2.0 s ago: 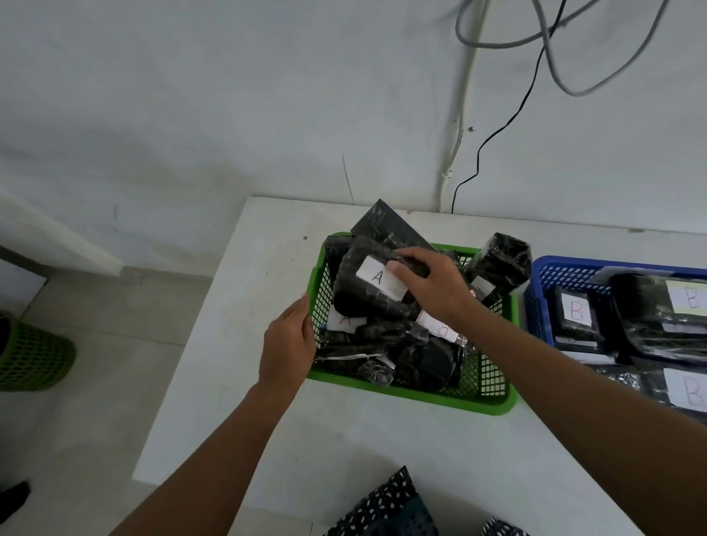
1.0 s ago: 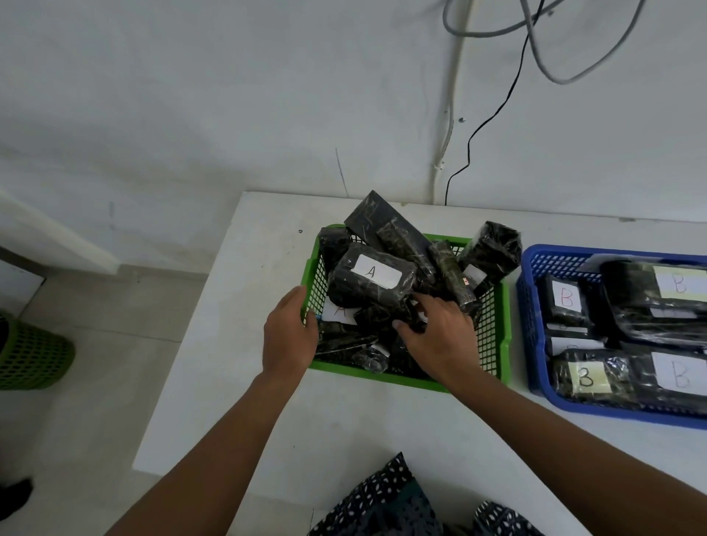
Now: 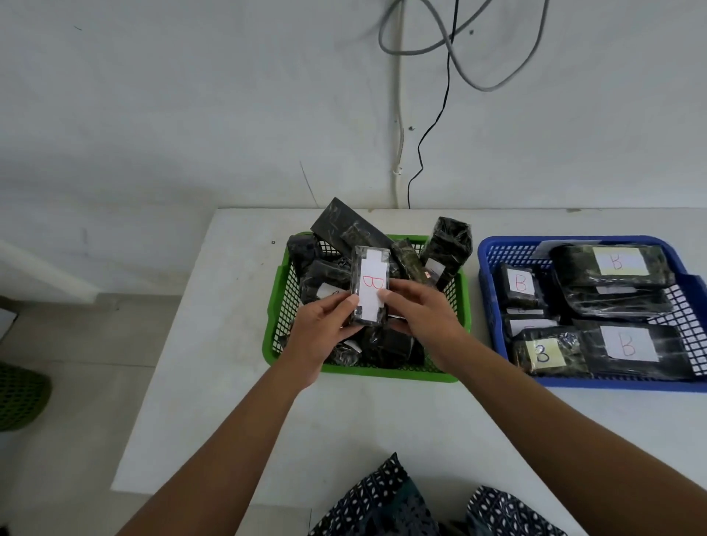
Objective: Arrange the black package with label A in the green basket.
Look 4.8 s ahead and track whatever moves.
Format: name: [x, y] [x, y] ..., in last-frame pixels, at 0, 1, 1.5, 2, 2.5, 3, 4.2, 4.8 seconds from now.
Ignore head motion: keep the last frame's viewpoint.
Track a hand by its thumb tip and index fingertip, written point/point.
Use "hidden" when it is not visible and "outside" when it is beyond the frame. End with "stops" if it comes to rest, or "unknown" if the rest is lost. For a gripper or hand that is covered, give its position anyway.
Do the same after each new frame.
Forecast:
flat black package with wide B label: [371, 285] [616, 348] [559, 358] stops
small olive-black package with label B: hidden [402, 307] [402, 307] [402, 307] [409, 311] [392, 285] [546, 313] [532, 312]
left hand: [355, 301]/[359, 292] [521, 341]/[497, 309] [501, 343]/[488, 327] [462, 323]/[457, 309] [408, 306]/[406, 284] [395, 277]/[387, 272] [503, 312]/[486, 296] [505, 312]/[482, 296]
right hand: [381, 293]/[379, 284] [619, 337]/[607, 323] [565, 354]/[550, 329] [524, 325]/[515, 302] [457, 306]/[458, 294] [461, 301]/[458, 291] [569, 310]/[562, 298] [546, 312]/[543, 297]

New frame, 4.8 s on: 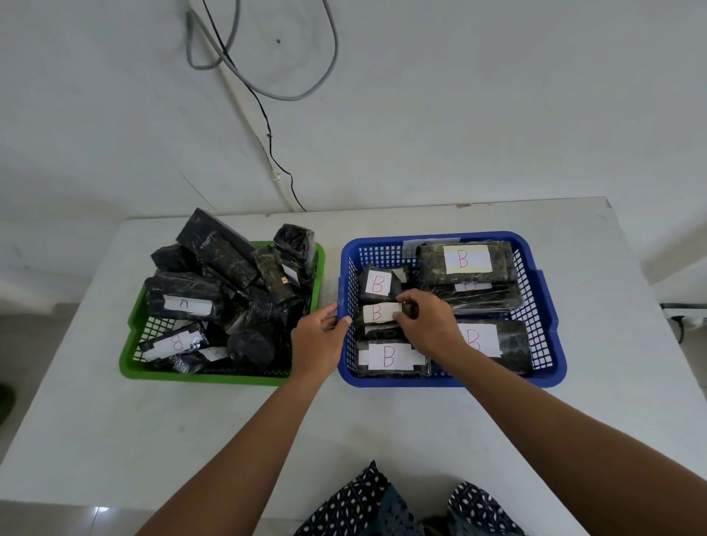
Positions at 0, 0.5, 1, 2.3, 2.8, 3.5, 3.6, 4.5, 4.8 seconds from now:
round black package with label B: [253, 346] [257, 338] [252, 341] [312, 305] [512, 330] [506, 345] [505, 345] [514, 348] [514, 348]
left hand: [347, 315]/[335, 299] [262, 330]/[255, 312] [261, 340]/[237, 323] [287, 304]/[288, 288] [458, 390]/[456, 356] [454, 385]/[466, 375] [455, 385]/[468, 374] [222, 361]/[212, 337] [214, 350]/[208, 325]
right hand: [394, 312]/[397, 297] [319, 311]/[321, 293] [308, 343]/[313, 294] [325, 289]/[331, 277] [524, 315]/[524, 306] [503, 346]/[518, 313] [497, 353]/[517, 317] [258, 329]/[260, 304] [254, 321]/[249, 284]

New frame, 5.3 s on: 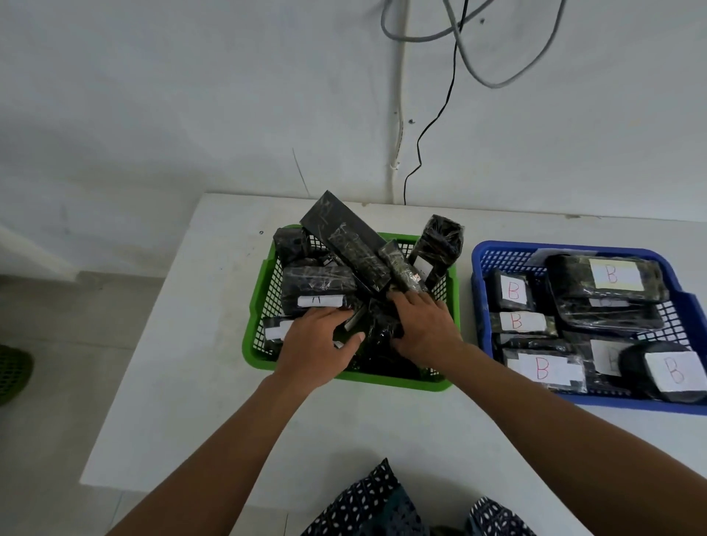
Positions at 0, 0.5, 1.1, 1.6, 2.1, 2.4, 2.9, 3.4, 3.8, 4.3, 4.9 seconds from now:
flat black pouch with blue A label: [381, 332] [389, 324] [385, 315] [397, 318] [398, 309] [393, 328] [386, 346] stops
slim shiny package with label B: [342, 355] [342, 355] [342, 355] [341, 345] [341, 350] [342, 353] [367, 317] [543, 315] [607, 335] [545, 329] hidden
left hand: [361, 332]/[354, 310] [363, 291]/[358, 317] [368, 314]/[348, 298] [363, 353]/[343, 328] [321, 366]/[330, 337] [323, 361]/[335, 341] [342, 335]/[352, 308] [500, 322]/[482, 287] [503, 321]/[483, 306] [491, 317]/[490, 324] [407, 273]/[402, 267]
right hand: [390, 340]/[389, 297] [396, 333]/[397, 315] [401, 312]/[407, 301] [410, 313]/[411, 299] [409, 299]/[409, 286] [412, 314]/[405, 297] [397, 288]/[392, 296] [562, 300]/[559, 295] [617, 321]/[620, 317] [555, 329]/[549, 308] [435, 253]/[451, 211]

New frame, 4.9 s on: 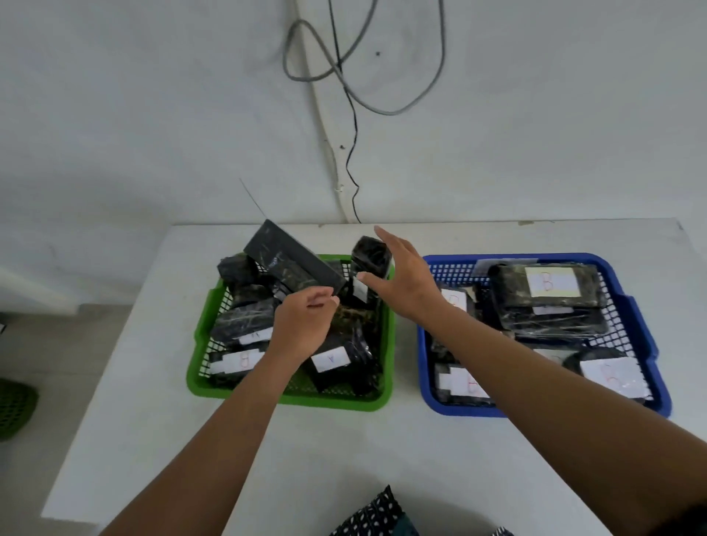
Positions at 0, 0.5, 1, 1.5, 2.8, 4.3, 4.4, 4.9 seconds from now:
narrow black package with label A: [368, 269] [355, 296] [352, 306] [343, 305] [331, 314] stops
olive-black package with red A label: [352, 318] [352, 318] [352, 318] [352, 318] [321, 360] [335, 291] [334, 289] [343, 279]
long black box with red A label: [293, 260] [293, 260] [293, 260] [281, 264] [263, 263] stops
left hand: [334, 295]/[334, 288] [339, 312]/[336, 281] [323, 339]/[326, 333] [319, 295]/[320, 257] [309, 325]/[312, 307] [331, 286]/[321, 270] [336, 278]/[330, 263] [341, 272]/[343, 256]
right hand: [359, 273]/[376, 231] [350, 274]/[355, 249] [352, 271]/[363, 266] [344, 273]/[359, 278] [338, 369]/[329, 350] [365, 283]/[374, 276] [364, 282]/[369, 276] [395, 291]/[384, 296]

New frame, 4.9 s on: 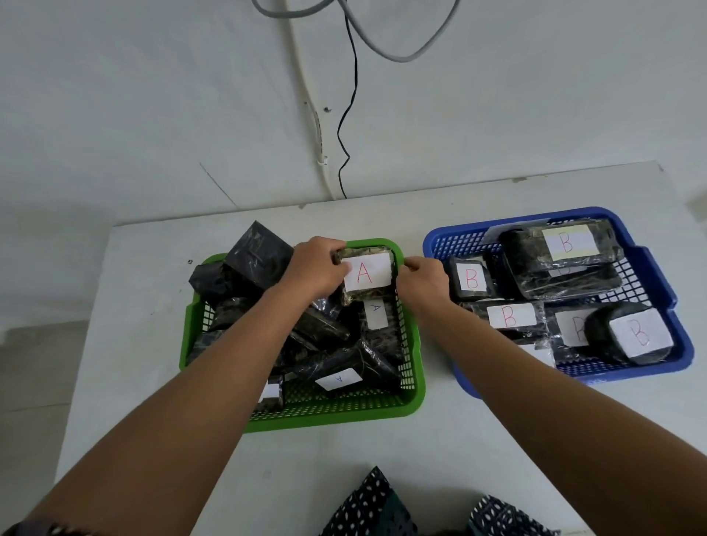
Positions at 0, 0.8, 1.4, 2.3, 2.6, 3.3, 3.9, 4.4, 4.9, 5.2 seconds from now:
flat black pouch with blue A label: [346, 371] [346, 371] [346, 371] [357, 371] [342, 372] [328, 330] [379, 286] [385, 280] [374, 297] [374, 308]
olive-black package with red A label: [367, 274] [348, 283] stops
long black box with red A label: [265, 259] [278, 284] [290, 263] [394, 271] [388, 280] [373, 339] [357, 343] [358, 337] [377, 362] [377, 362]
left hand: [347, 261]/[344, 241] [265, 270]/[243, 234] [239, 230]/[234, 213] [369, 388]/[366, 342] [331, 369]/[340, 346] [311, 318]/[313, 303] [332, 298]/[320, 280] [341, 317]/[307, 279] [277, 279]/[281, 269] [259, 279]/[257, 267]
right hand: [410, 273]/[397, 280] [295, 281]/[298, 257] [301, 250]/[293, 263] [402, 248]/[414, 231] [398, 261]/[409, 240] [363, 289]/[376, 270] [397, 259]/[426, 233] [400, 247]/[428, 220] [386, 273]/[374, 244] [292, 290]/[283, 282]

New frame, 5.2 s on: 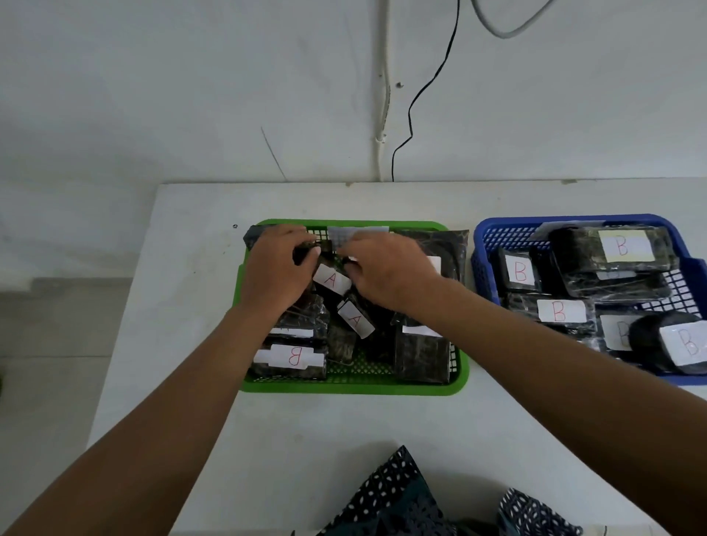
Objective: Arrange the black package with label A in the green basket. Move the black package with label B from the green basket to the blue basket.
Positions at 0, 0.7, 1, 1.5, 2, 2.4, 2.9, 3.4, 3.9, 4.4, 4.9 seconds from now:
small thin black package with label B: hidden hidden [317, 254] [317, 252] [310, 251] [354, 226] [662, 305] outside [666, 302] [677, 317] [699, 330]
left hand: [314, 247]/[312, 236] [242, 265]/[252, 262] [243, 266]/[255, 265] [244, 265]/[251, 255] [243, 266]/[248, 255] [322, 208]/[309, 194] [589, 276]/[571, 252] [510, 281]/[488, 268] [492, 281]/[482, 269] [498, 283]/[487, 270] [420, 316]/[405, 288]
right hand: [350, 260]/[339, 251] [347, 294]/[345, 278] [316, 241]/[316, 232] [335, 280]/[332, 253] [314, 267]/[323, 244] [362, 247]/[358, 219] [617, 295]/[624, 239] [693, 288]/outside [643, 290]/[654, 284] [655, 294]/[664, 274] [496, 319]/[496, 276]

